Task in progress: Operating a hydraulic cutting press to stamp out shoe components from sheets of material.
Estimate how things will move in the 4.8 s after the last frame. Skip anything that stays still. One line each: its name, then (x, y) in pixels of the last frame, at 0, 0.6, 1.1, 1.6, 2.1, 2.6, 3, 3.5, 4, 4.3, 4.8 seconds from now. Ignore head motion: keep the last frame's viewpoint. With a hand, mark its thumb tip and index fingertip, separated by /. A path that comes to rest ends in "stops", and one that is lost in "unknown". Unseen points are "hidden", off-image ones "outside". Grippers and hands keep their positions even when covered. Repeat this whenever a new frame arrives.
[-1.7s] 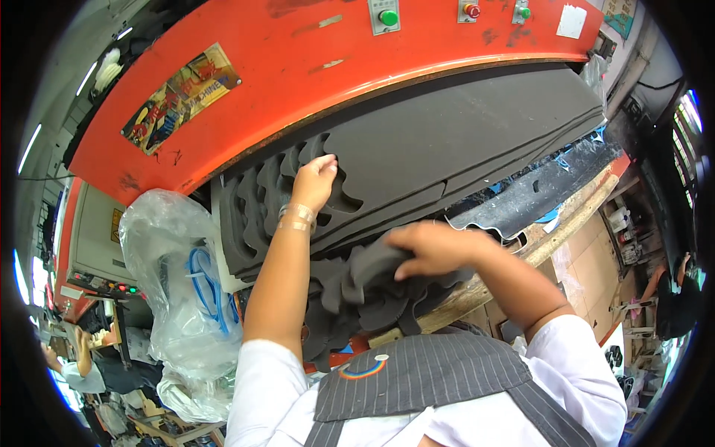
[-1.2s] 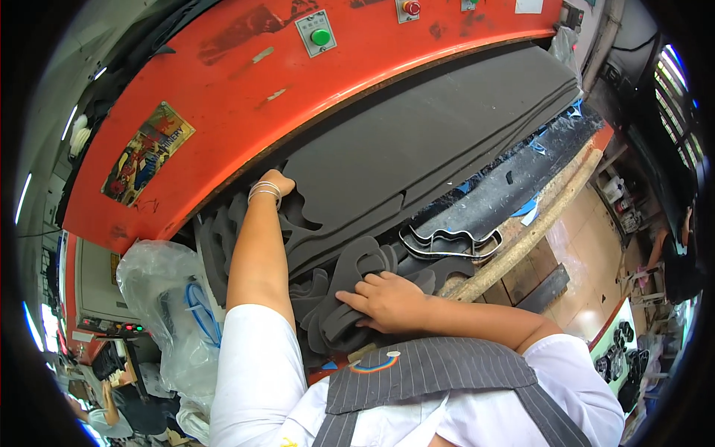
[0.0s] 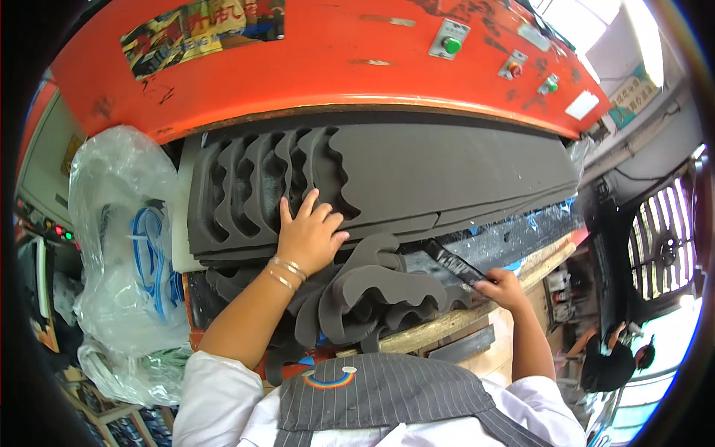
wavy steel cutting die: (458, 265) (432, 196) (335, 167) (335, 167) (339, 172) (337, 173) (324, 171) (303, 169) (282, 167) (271, 166) (271, 166)
bunch of wavy gray foam cutouts: (380, 285) (380, 285) (377, 308) (384, 315) (398, 314) (389, 307) stops
left hand: (349, 237)/(343, 214) (379, 265)/(363, 227) (379, 325)/(382, 283) (374, 328)/(380, 282) (374, 336)/(380, 288) (365, 288)/(342, 241) (351, 279)/(335, 237) (318, 145)/(290, 124) (420, 112)/(386, 101) (521, 161)/(508, 150) (554, 222)/(555, 213)
right hand: (482, 284)/(487, 277) (489, 245)/(483, 223) (334, 199)/(346, 176) (338, 209)/(348, 178) (360, 228)/(354, 186) (358, 226)/(349, 192) (352, 229)/(340, 196) (524, 289)/(528, 264) (566, 278)/(567, 262) (572, 250)/(570, 238) (598, 189)/(598, 184)

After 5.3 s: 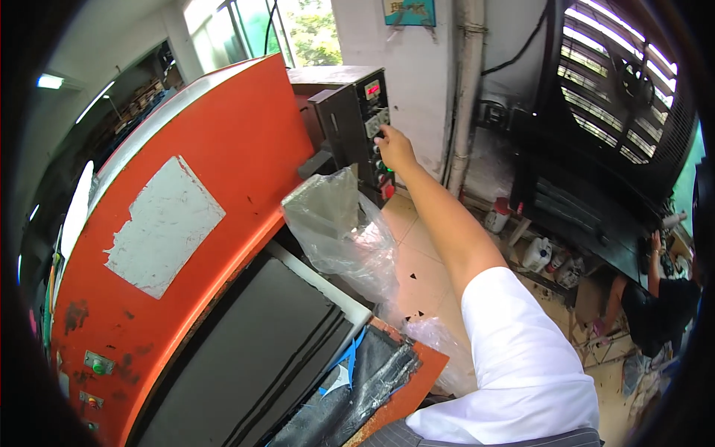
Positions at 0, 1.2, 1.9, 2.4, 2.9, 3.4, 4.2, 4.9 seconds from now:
right hand: (376, 140)/(381, 127) (374, 125)/(380, 113) (109, 353)/(93, 335) (87, 357)/(75, 337) (98, 346)/(85, 329) (113, 341)/(102, 321) unknown

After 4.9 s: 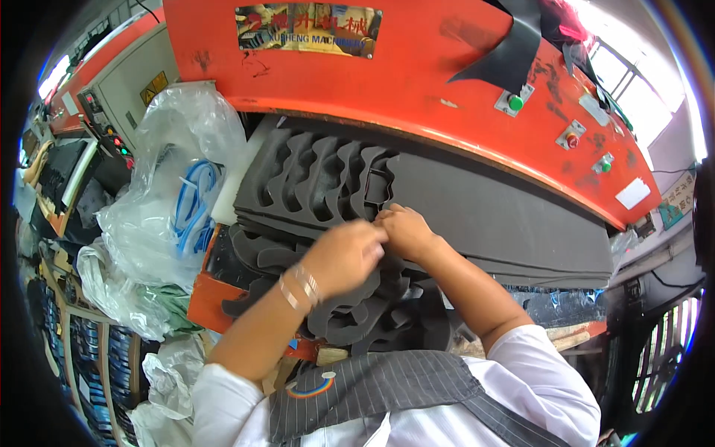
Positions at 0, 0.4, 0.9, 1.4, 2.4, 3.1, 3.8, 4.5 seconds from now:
wavy steel cutting die: (380, 184) (424, 151) (473, 254) (469, 255) (504, 296) (411, 192) (414, 179) (414, 186)
thick stack of wavy foam cutouts: hidden (377, 194) (364, 195) (296, 164) (474, 289) (374, 304) stops
left hand: (377, 263)/(380, 247) (349, 247)/(350, 229) (373, 184)/(363, 165) (260, 116)/(252, 113) (498, 277)/(495, 252) (391, 254)/(388, 238) (373, 238)/(395, 201) (393, 260)/(392, 211)
right hand: (383, 230)/(378, 228) (468, 144)/(456, 151) (492, 312)/(493, 311) (444, 289)/(468, 264) (489, 320)/(487, 303) (399, 181)/(412, 188) (460, 253)/(445, 215) (409, 226)/(420, 204)

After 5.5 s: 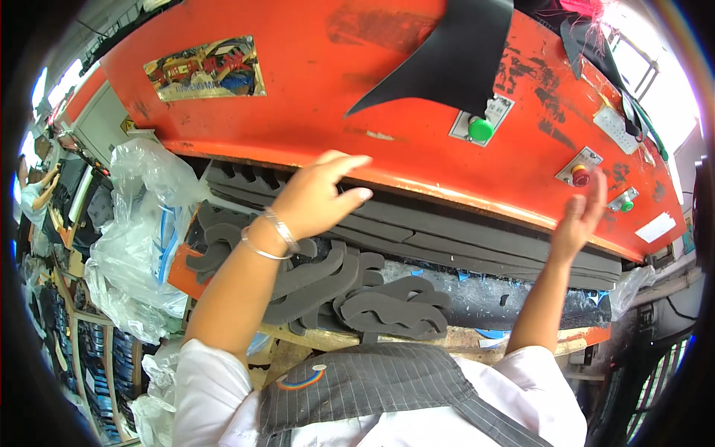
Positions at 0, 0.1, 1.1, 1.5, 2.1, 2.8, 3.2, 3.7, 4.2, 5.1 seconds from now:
wavy gray foam cutout: (393, 310) (393, 310) (393, 310) (393, 310) (399, 264) (361, 353) (341, 400) (386, 426) (411, 412) hidden
left hand: (364, 194)/(365, 160) (392, 194)/(393, 165) (361, 330)/(356, 328) (367, 306)/(359, 301) (364, 304)/(356, 304) (346, 396)/(357, 370) (346, 397)/(353, 387) (363, 425)/(374, 412) (383, 425)/(386, 402) (304, 267)/(293, 252)
right hand: (574, 193)/(598, 173) (611, 187)/(626, 175) (631, 186)/(643, 184) (472, 274)/(469, 261) (426, 293)/(411, 270) (393, 361)/(389, 342) (422, 379)/(421, 379) (415, 412)/(413, 413) (510, 408)/(522, 402) (303, 268)/(329, 241)

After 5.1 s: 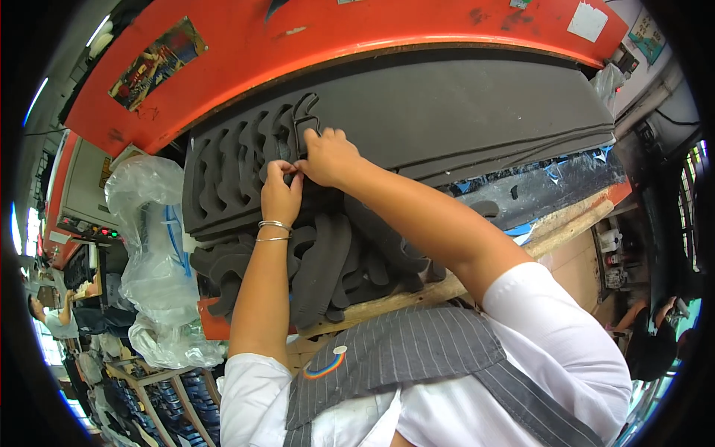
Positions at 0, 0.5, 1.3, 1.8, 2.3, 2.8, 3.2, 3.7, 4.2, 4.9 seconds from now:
wavy steel cutting die: (306, 127) (335, 127) (442, 128) (442, 128) (442, 128) (442, 128) (442, 128) (442, 128) (442, 104) (503, 199)
layered wavy foam cutouts: hidden (312, 141) (305, 135) (199, 149) (403, 197) (415, 200) (405, 209) (417, 248) (428, 289) (428, 289)
thin wavy gray foam cutout: hidden hidden (362, 219) (409, 199) (436, 232) (447, 234) (439, 243) (433, 240) (437, 276) (437, 276)
curved gray foam piece: hidden hidden hidden hidden hidden hidden (493, 226) (493, 226) (493, 226) (474, 224)
left hand: (300, 173)/(285, 165) (305, 175)/(302, 166) (315, 134)/(300, 138) (222, 150)/(218, 122) (421, 230)/(417, 198) (426, 240)/(423, 204) (417, 252)/(417, 212) (395, 283)/(410, 233) (367, 185)/(360, 159) (375, 222)/(385, 174)
right hand: (297, 168)/(309, 140) (339, 118)/(335, 109) (364, 239)/(367, 226) (411, 193)/(408, 181) (429, 221)/(424, 224) (460, 219)/(458, 214) (534, 145)/(529, 151) (483, 161)/(498, 137) (438, 145)/(450, 118) (531, 241)/(524, 224)

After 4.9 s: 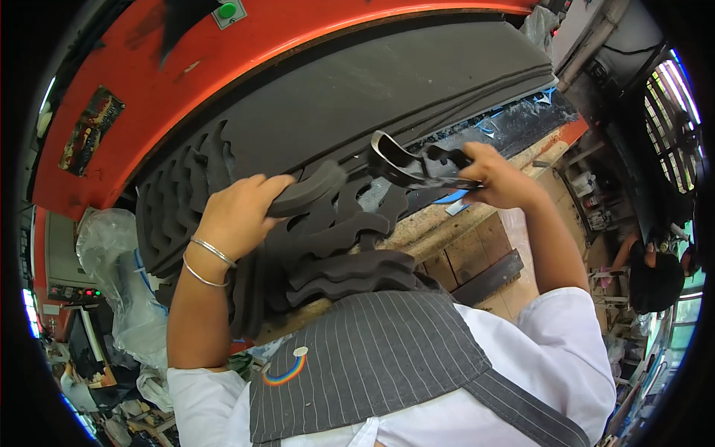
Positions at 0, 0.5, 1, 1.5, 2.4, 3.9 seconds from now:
wavy steel cutting die: (422, 168) (440, 187) stops
wavy gray foam piece: (299, 194) (274, 215) (220, 197) (244, 176) (298, 207) hidden
curved gray foam piece: (395, 201) (393, 202) (399, 137) (225, 180) hidden hidden
handful of wavy foam cutouts: hidden hidden hidden hidden (361, 287) (222, 244)
left hand: (283, 225)/(279, 177) (337, 254)/(335, 229) (211, 168)/(202, 160) (219, 241)/(211, 200) (191, 306)/(171, 284) (208, 311)/(191, 291)
right hand: (468, 204)/(452, 187) (406, 204)/(382, 189) (400, 152)/(391, 136) (243, 222)/(227, 197) (383, 306)/(364, 264) (241, 264)/(220, 233)

